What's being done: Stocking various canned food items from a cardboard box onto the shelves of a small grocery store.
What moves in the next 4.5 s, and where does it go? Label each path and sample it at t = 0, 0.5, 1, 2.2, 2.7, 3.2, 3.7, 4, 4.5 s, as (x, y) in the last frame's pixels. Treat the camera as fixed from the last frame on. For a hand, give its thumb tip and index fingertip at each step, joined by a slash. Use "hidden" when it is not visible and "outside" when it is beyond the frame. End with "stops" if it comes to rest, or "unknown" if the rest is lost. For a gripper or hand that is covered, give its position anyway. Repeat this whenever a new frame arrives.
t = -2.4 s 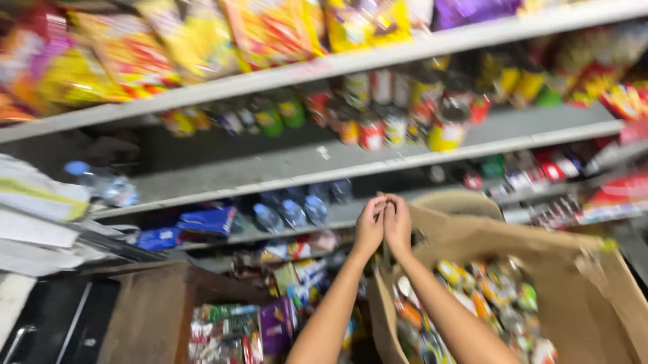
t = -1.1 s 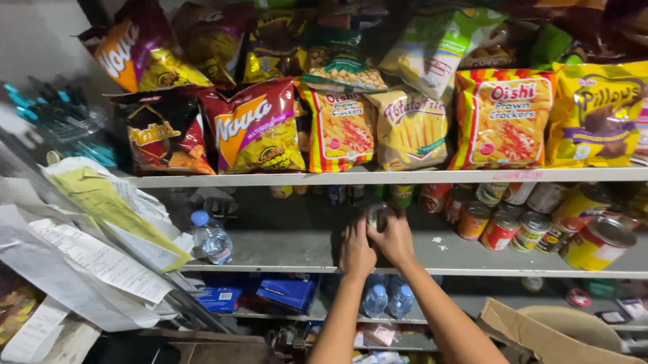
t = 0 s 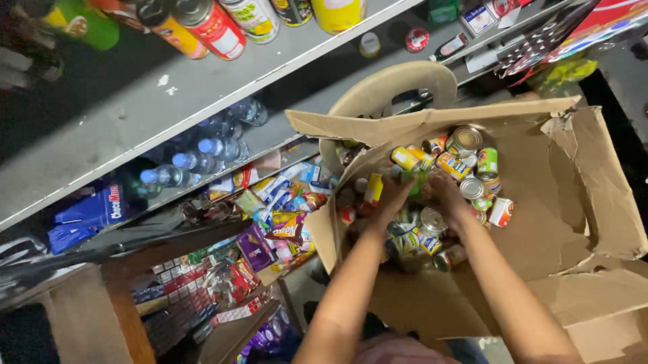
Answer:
small green can: (414, 182) (398, 191) hidden hidden hidden hidden hidden hidden hidden
small black and yellow can: hidden hidden hidden outside (5, 122) outside (211, 205) (380, 219) (389, 235)
left hand: (415, 177)/(390, 174) (386, 185)/(388, 184) (383, 170)/(384, 164) (47, 195)/(38, 178) (57, 176)/(19, 155) (55, 180)/(3, 160) (242, 199)/(225, 163) (381, 209)/(376, 188) (380, 220)/(373, 213)
right hand: (432, 178)/(425, 173) (396, 191)/(394, 186) (383, 175)/(383, 170) (85, 175)/(78, 168) (46, 131)/(5, 94) (53, 155)/(59, 142) (271, 174)/(283, 151) (402, 204)/(405, 190) (388, 233)/(390, 227)

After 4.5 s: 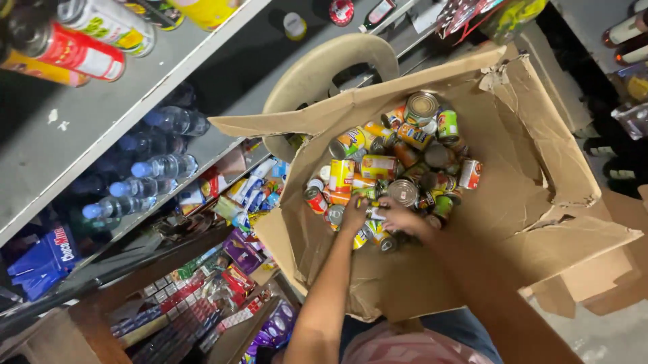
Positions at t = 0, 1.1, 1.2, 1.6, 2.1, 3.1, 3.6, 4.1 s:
small red can: (71, 49) (71, 49) (71, 49) (71, 49) (125, 135) (407, 222) (423, 196) (423, 196)
left hand: (367, 198)/(359, 191) (275, 193)/(262, 173) (232, 193)/(212, 177) (108, 159)/(36, 144) (119, 150)/(82, 125) (392, 212)/(384, 207) (399, 210)/(399, 202) (416, 190)/(413, 174)
right hand: (376, 210)/(378, 202) (278, 188)/(269, 181) (239, 183)/(228, 174) (104, 153)/(66, 123) (104, 171)/(99, 152) (405, 204)/(401, 203) (409, 207)/(405, 203) (419, 191)/(414, 174)

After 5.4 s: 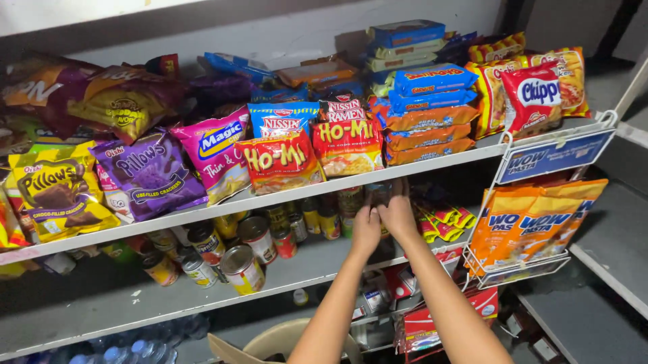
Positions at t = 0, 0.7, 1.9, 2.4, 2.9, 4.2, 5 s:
light blue and white can: (380, 194) (373, 281) outside hidden hidden hidden outside
large red and yellow can: (387, 215) (387, 215) (387, 215) (387, 215) (387, 215) (360, 261) outside
left hand: (374, 209)/(375, 203) (356, 276)/(360, 256) outside outside (357, 282)/(360, 262) (337, 274)/(327, 253) outside
right hand: (380, 202)/(397, 171) (378, 294)/(412, 273) outside outside (368, 280)/(368, 262) (355, 269)/(379, 258) outside

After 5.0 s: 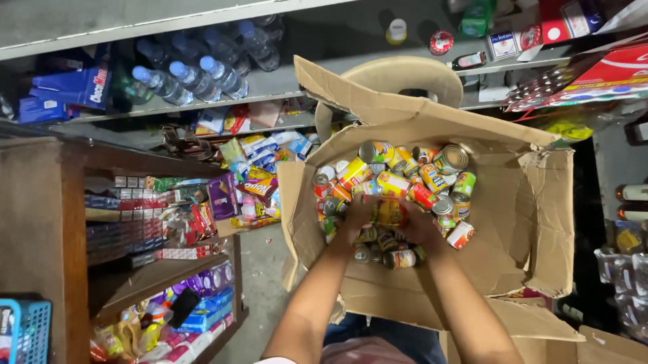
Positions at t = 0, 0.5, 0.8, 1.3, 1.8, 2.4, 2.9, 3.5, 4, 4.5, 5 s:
large red and yellow can: (387, 211) (422, 156) stops
red-rimmed can with beans picture: outside outside outside outside outside outside outside (433, 151) (404, 178) (391, 165) hidden
left hand: (377, 195)/(368, 193) (412, 187)/(414, 182) (406, 178)/(408, 169) (453, 125)/(464, 108) outside outside outside (409, 142)/(407, 138) (392, 181)/(390, 176) (388, 179)/(390, 175) (398, 156)/(403, 141)
right hand: (394, 205)/(387, 195) (423, 187)/(415, 179) (410, 174)/(408, 170) (463, 124)/(464, 107) outside outside outside (440, 158)/(445, 140) (412, 184)/(409, 187) (392, 189)/(392, 181) (400, 155)/(401, 140)

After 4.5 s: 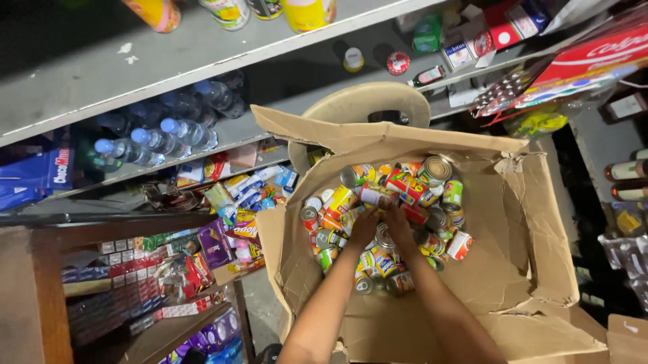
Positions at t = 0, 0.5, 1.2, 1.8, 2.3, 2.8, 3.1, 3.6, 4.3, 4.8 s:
bright green can: outside outside outside outside outside (434, 162) (396, 233) (411, 243) hidden hidden
left hand: (376, 211)/(379, 206) (377, 192)/(380, 174) (456, 53)/(460, 16) outside outside (415, 158)/(407, 133) (384, 219)/(382, 217) (404, 247)/(398, 236) (383, 221)/(386, 211) (416, 140)/(418, 116)
right hand: (385, 219)/(383, 211) (380, 190)/(378, 174) (469, 48)/(473, 15) outside outside (452, 164)/(446, 142) (401, 217)/(397, 211) (421, 236)/(425, 232) (390, 225)/(387, 218) (427, 143)/(426, 120)

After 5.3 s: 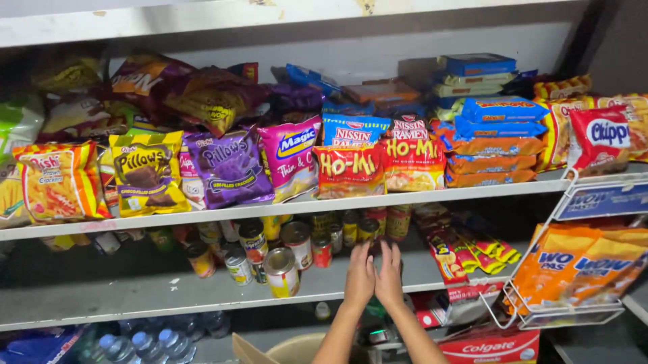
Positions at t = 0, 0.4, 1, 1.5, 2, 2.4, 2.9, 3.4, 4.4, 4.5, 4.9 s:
slim yellow can: (368, 232) (377, 235) (388, 294) outside outside outside hidden hidden hidden hidden hidden
red-rimmed can with beans picture: (399, 211) (399, 211) (399, 211) (399, 211) (399, 211) (399, 211) (399, 211) (399, 211) (387, 223) (387, 225) (398, 266)
left hand: (370, 257)/(370, 239) (369, 253)/(367, 243) (369, 296)/(362, 278) outside outside outside outside (379, 316)/(381, 298) (385, 242)/(377, 222) (383, 238)/(375, 221) (372, 262)/(371, 248)
right hand: (372, 259)/(383, 239) (370, 257)/(381, 239) (394, 300)/(413, 286) outside outside outside outside (388, 314)/(387, 303) (384, 214)/(389, 206) (383, 220)/(393, 206) (405, 275)/(419, 291)

